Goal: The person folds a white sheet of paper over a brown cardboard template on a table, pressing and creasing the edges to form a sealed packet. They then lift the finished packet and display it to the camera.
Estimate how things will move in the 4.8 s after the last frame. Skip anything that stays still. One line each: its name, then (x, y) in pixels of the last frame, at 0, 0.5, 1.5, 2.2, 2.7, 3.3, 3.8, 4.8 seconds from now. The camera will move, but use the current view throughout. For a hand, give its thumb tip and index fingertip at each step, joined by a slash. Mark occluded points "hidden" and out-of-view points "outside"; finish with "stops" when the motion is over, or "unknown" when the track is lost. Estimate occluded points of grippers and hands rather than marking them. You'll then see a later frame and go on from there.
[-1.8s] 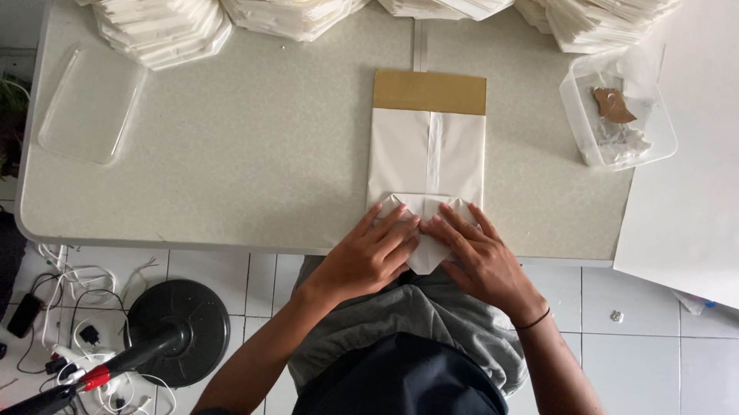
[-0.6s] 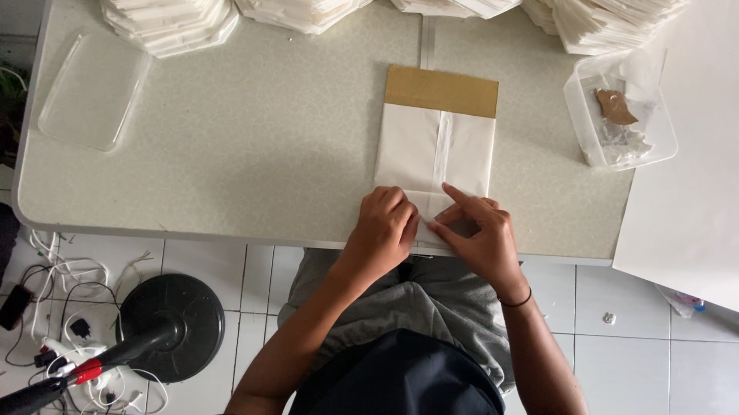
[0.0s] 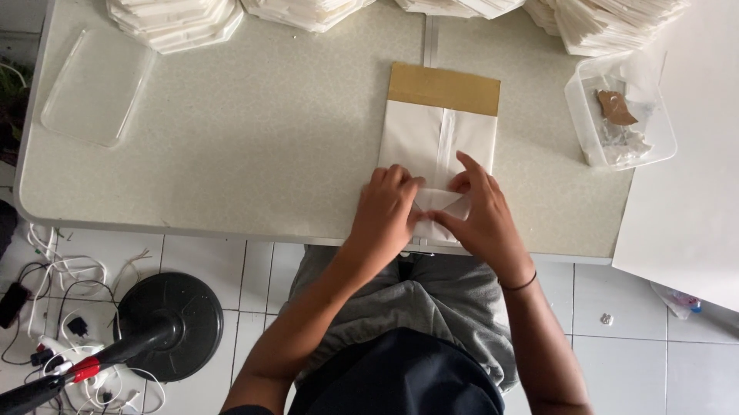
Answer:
white paper packet: (438, 165) (434, 131) (431, 141) (430, 140) stops
brown cardboard template: (445, 90) (436, 54) (431, 58) (431, 56) (431, 54) (431, 54) (429, 57) (428, 59)
left hand: (430, 213)/(418, 188) (426, 181)/(420, 168) (410, 215)/(403, 174) (400, 226)/(403, 192) (392, 223)/(403, 207) (411, 238)/(416, 214) (398, 210)/(414, 207) (406, 187)/(410, 189)
right hand: (425, 217)/(460, 157) (436, 182)/(444, 129) (425, 234)/(463, 178) (438, 233)/(469, 184) (430, 215)/(453, 171) (438, 177)/(443, 132) (441, 177)/(444, 131) (435, 185)/(445, 132)

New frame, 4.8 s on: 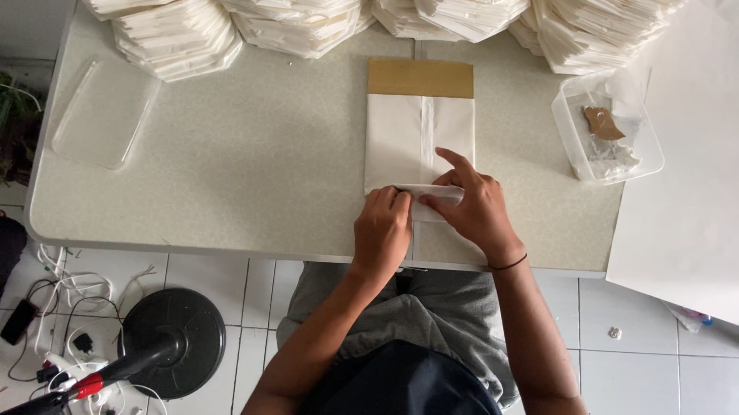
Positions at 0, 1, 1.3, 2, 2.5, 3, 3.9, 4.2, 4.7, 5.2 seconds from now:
white paper packet: (420, 154) (435, 157) (434, 157) (441, 158) (432, 154) (420, 150) (419, 154) (419, 157) (425, 165) (472, 58)
brown cardboard template: (420, 80) (452, 86) (453, 84) (461, 84) (445, 78) (422, 71) (416, 73) (415, 75) (424, 76) outside
left hand: (403, 202)/(406, 204) (410, 248)/(407, 215) (396, 242)/(401, 218) (413, 233)/(394, 188) (417, 239)/(399, 191) (416, 242)/(404, 196) (409, 248)/(399, 204) (408, 249)/(405, 209) (401, 254)/(404, 226) (430, 157)/(413, 114)
right hand: (430, 200)/(439, 148) (416, 232)/(407, 183) (412, 247)/(415, 194) (423, 259)/(463, 205) (381, 277)/(417, 208) (419, 235)/(467, 186) (414, 258)/(452, 197) (394, 257)/(419, 196) (451, 213)/(497, 179) (490, 146)/(577, 100)

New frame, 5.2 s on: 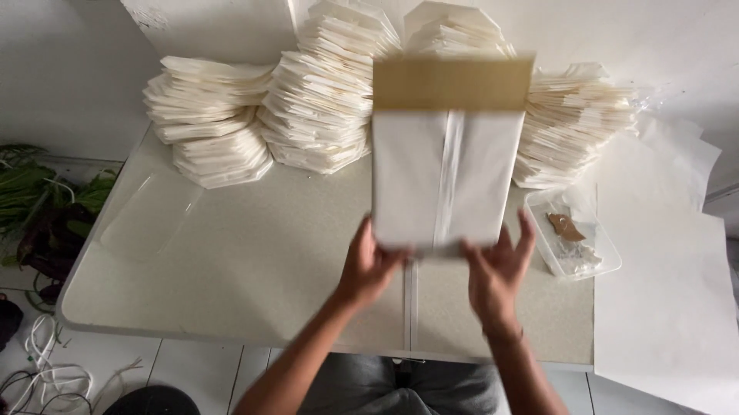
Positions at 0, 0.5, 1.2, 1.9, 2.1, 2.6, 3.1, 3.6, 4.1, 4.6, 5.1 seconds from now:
white paper packet: (442, 181) (432, 127) (426, 131) (433, 126) (440, 124) (447, 129) (438, 137) (428, 132) (434, 131) (423, 124) (428, 128)
brown cardboard template: (451, 85) (445, 49) (453, 54) (466, 55) (465, 45) (461, 49) (443, 59) (425, 57) (426, 55) (371, 78) (366, 88)
left hand: (413, 253)/(400, 219) (410, 183)/(393, 162) (408, 186)/(379, 150) (407, 180)/(397, 175) (390, 169)/(391, 173) (403, 181)/(394, 176) (417, 191)/(404, 177) (415, 185)/(401, 169) (413, 184)/(403, 173) (406, 180)/(396, 168) (403, 177)/(394, 171)
right hand: (462, 246)/(524, 213) (439, 179)/(462, 161) (448, 178)/(466, 161) (422, 192)/(457, 164) (440, 188)/(477, 164) (432, 184)/(466, 167) (425, 184)/(457, 163) (437, 191)/(467, 167) (434, 190)/(472, 162) (438, 188)/(475, 164) (431, 190)/(466, 166)

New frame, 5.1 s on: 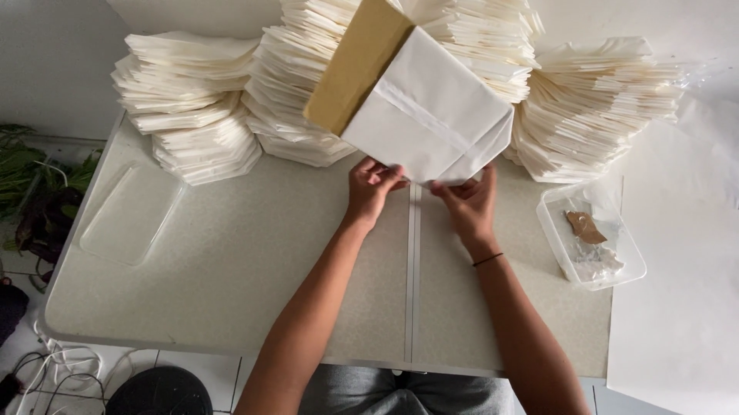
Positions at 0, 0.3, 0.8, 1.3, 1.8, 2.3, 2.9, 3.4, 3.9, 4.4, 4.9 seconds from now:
white paper packet: (431, 112) (440, 111) (460, 116) (484, 131) (435, 114) (407, 119) (422, 125) (435, 137) (401, 113) (425, 120) (458, 121)
brown cardboard template: (359, 66) (352, 93) (367, 102) (388, 110) (352, 86) (324, 80) (366, 64) (399, 70) (322, 69) (334, 102) (365, 113)
left hand: (402, 169)/(393, 161) (371, 152)/(365, 159) (389, 159)/(383, 160) (404, 166)/(398, 166) (363, 153)/(362, 154) (426, 188)/(413, 174) (423, 200)/(411, 176) (425, 208)/(418, 184) (416, 188)/(407, 173) (372, 152)/(367, 156) (386, 156)/(378, 154)
right hand: (433, 184)/(473, 155) (461, 171)/(503, 147) (456, 167)/(479, 156) (430, 176)/(443, 173) (471, 169)/(499, 148) (447, 177)/(476, 153) (496, 161)/(525, 145) (515, 158)/(539, 146) (448, 181)/(472, 156) (456, 179)/(489, 151) (458, 169)/(485, 158)

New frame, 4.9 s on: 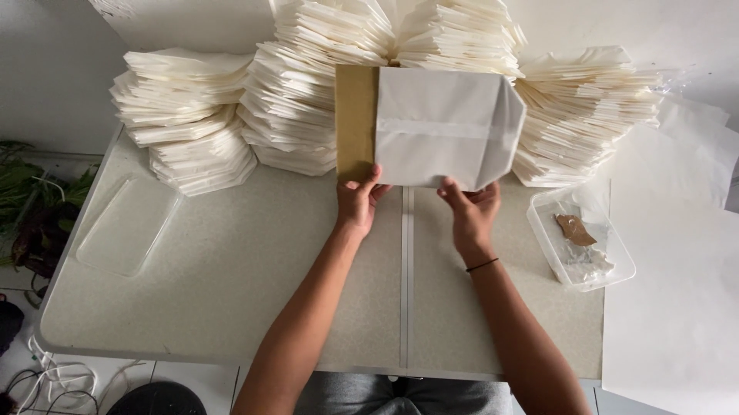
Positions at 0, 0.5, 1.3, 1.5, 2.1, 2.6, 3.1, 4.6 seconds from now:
white paper packet: (447, 128) (472, 139) (440, 147) (443, 150) (600, 154) (461, 133) (457, 120) (426, 119)
brown cardboard template: (357, 122) (377, 134) (358, 135) (358, 136) (400, 152) (408, 260) stops
left hand: (378, 164)/(371, 162) (397, 173)/(386, 176) (354, 161)/(350, 159) (353, 161)/(350, 160) (329, 164)/(323, 165) (386, 194)/(375, 167) (408, 199)/(405, 194) (406, 194)/(387, 176)
right hand: (448, 175)/(474, 163) (423, 195)/(440, 181) (500, 165)/(527, 150) (503, 167)/(536, 150) (654, 191)/(689, 193) (507, 177)/(535, 151) (422, 189)/(446, 177) (406, 197)/(438, 174)

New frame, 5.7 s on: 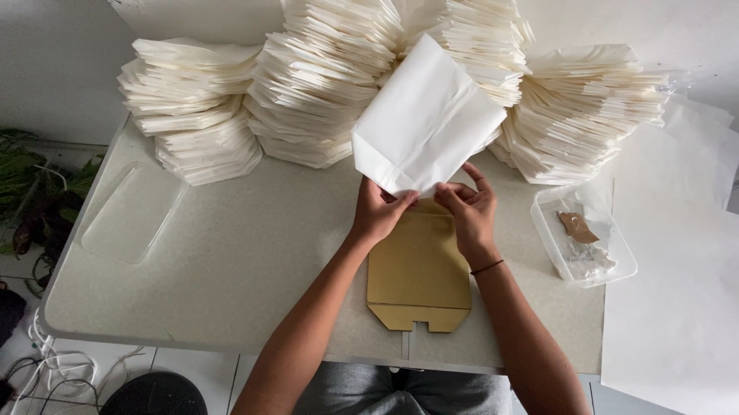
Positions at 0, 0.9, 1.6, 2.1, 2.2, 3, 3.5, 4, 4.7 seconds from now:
white paper packet: (425, 120) (452, 141) (449, 136) (459, 185) (455, 183) (438, 181) (437, 180) (434, 180) (427, 174)
left hand: (418, 193)/(394, 168) (429, 210)/(414, 185) (420, 207)/(411, 189) (400, 183)/(411, 181) (402, 187)/(409, 175) (427, 205)/(429, 202) (427, 207)/(430, 207) (410, 194)/(415, 200) (373, 170)/(377, 175)
right hand: (440, 186)/(464, 165) (528, 165)/(554, 155) (563, 164)/(599, 159) (458, 200)/(484, 217) (456, 201)/(476, 212) (437, 206)/(462, 203) (432, 207)/(456, 205) (444, 198)/(462, 195) (486, 179)/(491, 176)

